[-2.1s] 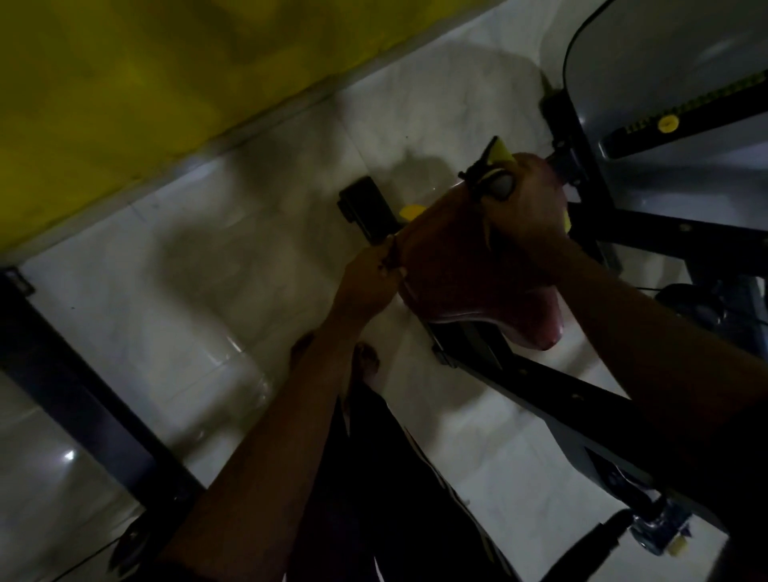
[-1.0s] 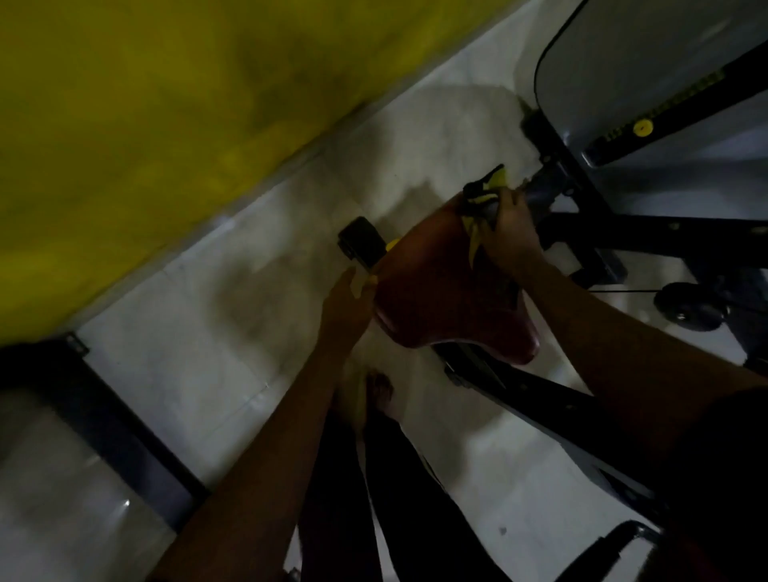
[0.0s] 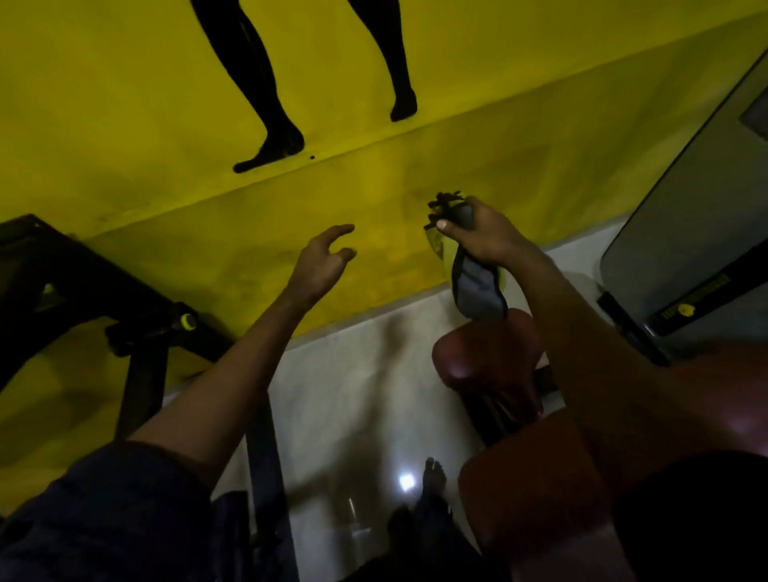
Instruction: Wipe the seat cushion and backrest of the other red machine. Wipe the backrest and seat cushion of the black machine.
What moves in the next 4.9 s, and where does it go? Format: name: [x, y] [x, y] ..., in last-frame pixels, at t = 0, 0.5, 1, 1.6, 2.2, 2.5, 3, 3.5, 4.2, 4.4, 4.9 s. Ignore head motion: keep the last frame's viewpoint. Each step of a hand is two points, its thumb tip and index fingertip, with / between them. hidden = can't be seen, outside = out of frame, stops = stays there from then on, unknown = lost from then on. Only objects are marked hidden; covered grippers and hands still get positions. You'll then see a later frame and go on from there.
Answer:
yellow and grey cleaning cloth: [468, 262] [438, 259] [233, 328] outside hidden hidden hidden hidden hidden hidden hidden
left hand: [353, 249]/[354, 224] [266, 277]/[249, 237] outside unknown
right hand: [440, 222]/[453, 210] [389, 215]/[395, 199] [108, 307]/[131, 261] unknown

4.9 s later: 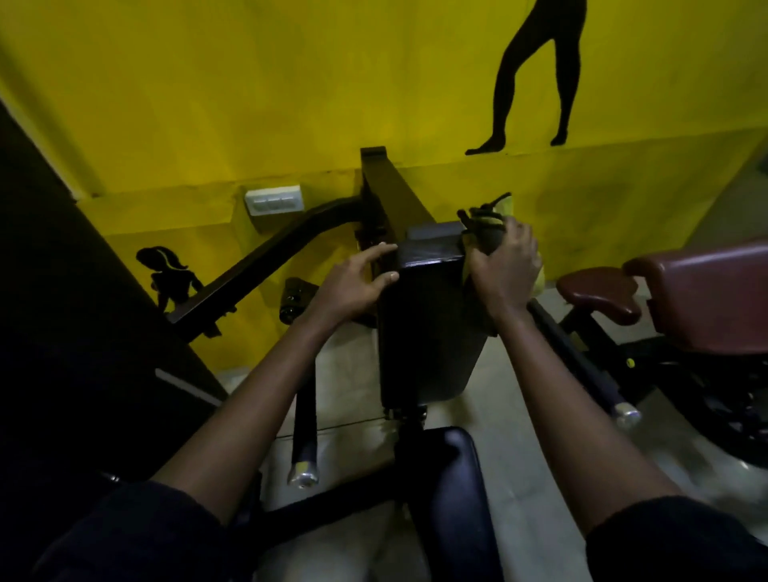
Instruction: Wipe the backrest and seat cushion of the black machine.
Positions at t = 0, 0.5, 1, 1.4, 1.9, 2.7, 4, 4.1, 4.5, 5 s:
yellow and grey cleaning cloth: [486, 240] [443, 250] [422, 256] [440, 248] [458, 249] [499, 291] [505, 304] [487, 298] [450, 280] [425, 277]
left hand: [395, 270]/[395, 246] [356, 231]/[391, 245] [337, 216]/[387, 245] [340, 218]/[388, 245] [371, 225]/[398, 247] [459, 270]/[458, 236] [401, 266]/[401, 245] [396, 266]/[395, 246] [365, 239]/[385, 248] [338, 224]/[382, 255]
right hand: [474, 248]/[504, 224] [428, 277]/[454, 244] [382, 284]/[416, 257] [397, 272]/[430, 250] [440, 278]/[462, 243] [505, 281]/[516, 274] [495, 294]/[512, 300] [469, 295]/[497, 292] [412, 282]/[450, 265] [394, 291]/[433, 263]

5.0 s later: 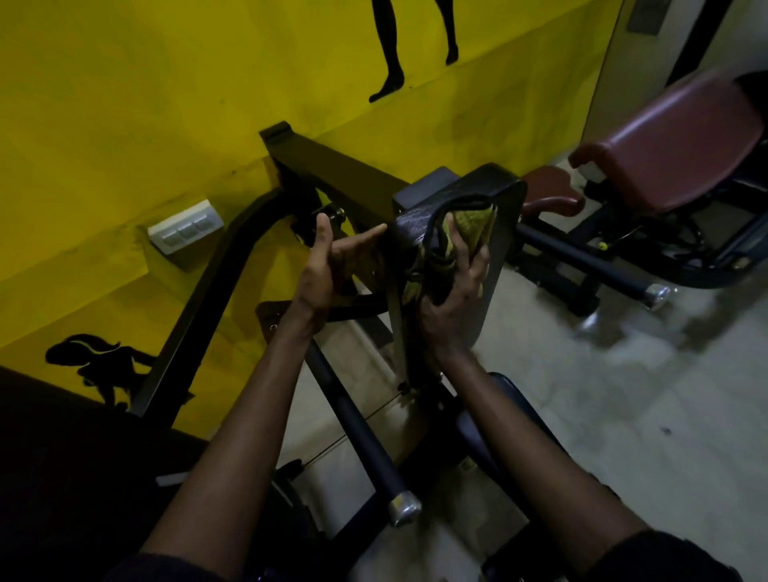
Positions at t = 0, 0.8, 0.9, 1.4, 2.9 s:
yellow and grey cleaning cloth: [449, 242] [441, 294] [433, 299] [471, 271] [506, 255]
left hand: [323, 221]/[385, 238] [352, 223]/[385, 230] [375, 245]/[385, 232] [429, 276]/[378, 237] [425, 269]/[370, 243]
right hand: [418, 272]/[452, 223] [422, 335]/[408, 316] [419, 332]/[410, 317] [435, 293]/[473, 253] [485, 257]/[509, 239]

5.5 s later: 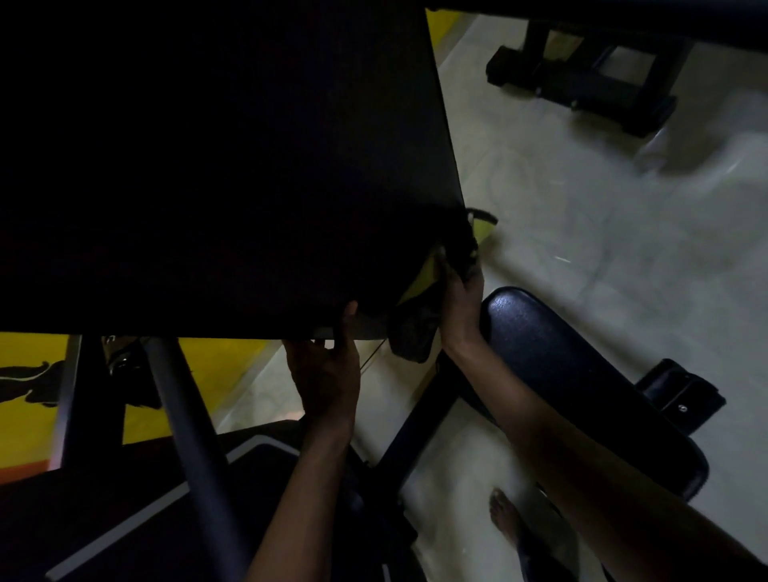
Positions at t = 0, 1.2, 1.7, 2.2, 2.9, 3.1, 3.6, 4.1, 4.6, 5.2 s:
yellow and grey cleaning cloth: [437, 276] hidden hidden [351, 355] [249, 299] [177, 303] [228, 282] [109, 326] [326, 340] [356, 361]

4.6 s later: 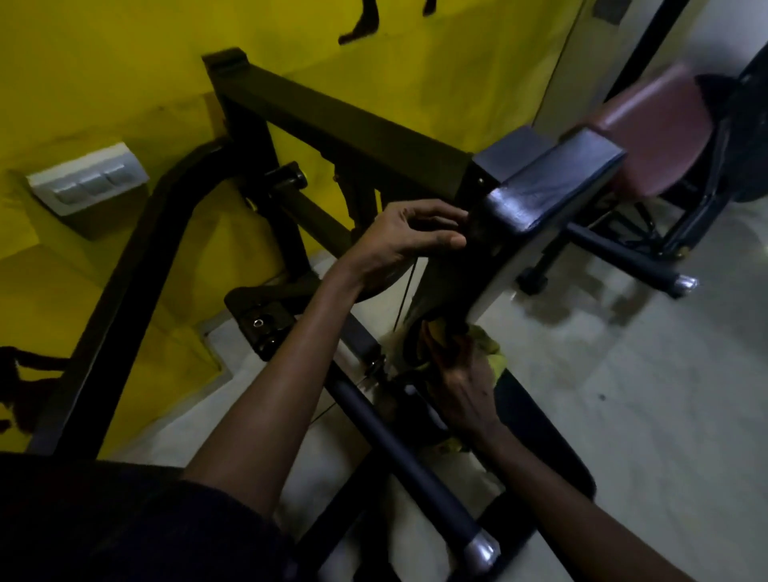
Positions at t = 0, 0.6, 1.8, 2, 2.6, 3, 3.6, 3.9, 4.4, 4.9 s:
yellow and grey cleaning cloth: [462, 348] [429, 378] [454, 375] [483, 360] [593, 253] [595, 230] [604, 228] [546, 262] [534, 291] [508, 320]
left hand: [456, 246]/[462, 223] [438, 289]/[443, 262] unknown
right hand: [416, 378]/[432, 333] [405, 393]/[407, 361] [456, 372]/[457, 351] [485, 339]/[508, 309] [617, 214]/[637, 193] [642, 170]/[631, 172] [614, 179]/[590, 174] [556, 234]/[539, 241] [542, 260]/[522, 261] [512, 292]/[497, 298]

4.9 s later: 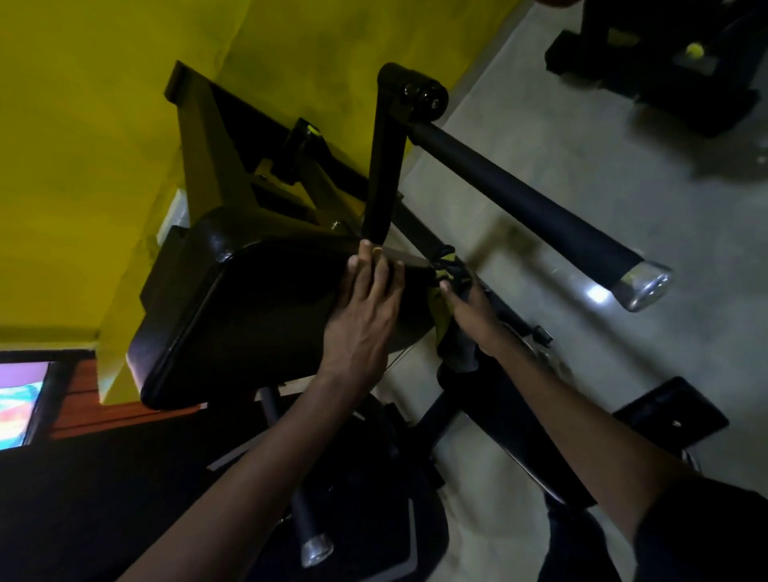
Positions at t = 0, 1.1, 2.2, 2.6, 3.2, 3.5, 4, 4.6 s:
yellow and grey cleaning cloth: [449, 310] [449, 317] [514, 361] [511, 359] [505, 361] [488, 359] [488, 384] [501, 400]
left hand: [382, 316]/[400, 253] [421, 322]/[420, 270] [463, 411]/[454, 396] [470, 419]/[455, 398] [469, 425]/[456, 396] [485, 420]/[457, 398] [496, 443]/[476, 421] [434, 429]/[459, 408]
right hand: [438, 280]/[450, 274] [460, 294]/[450, 296] [495, 390]/[504, 349] [501, 393]/[490, 352] [492, 393]/[488, 354] [485, 392]/[471, 354] [494, 417]/[467, 386] [509, 437]/[484, 405]

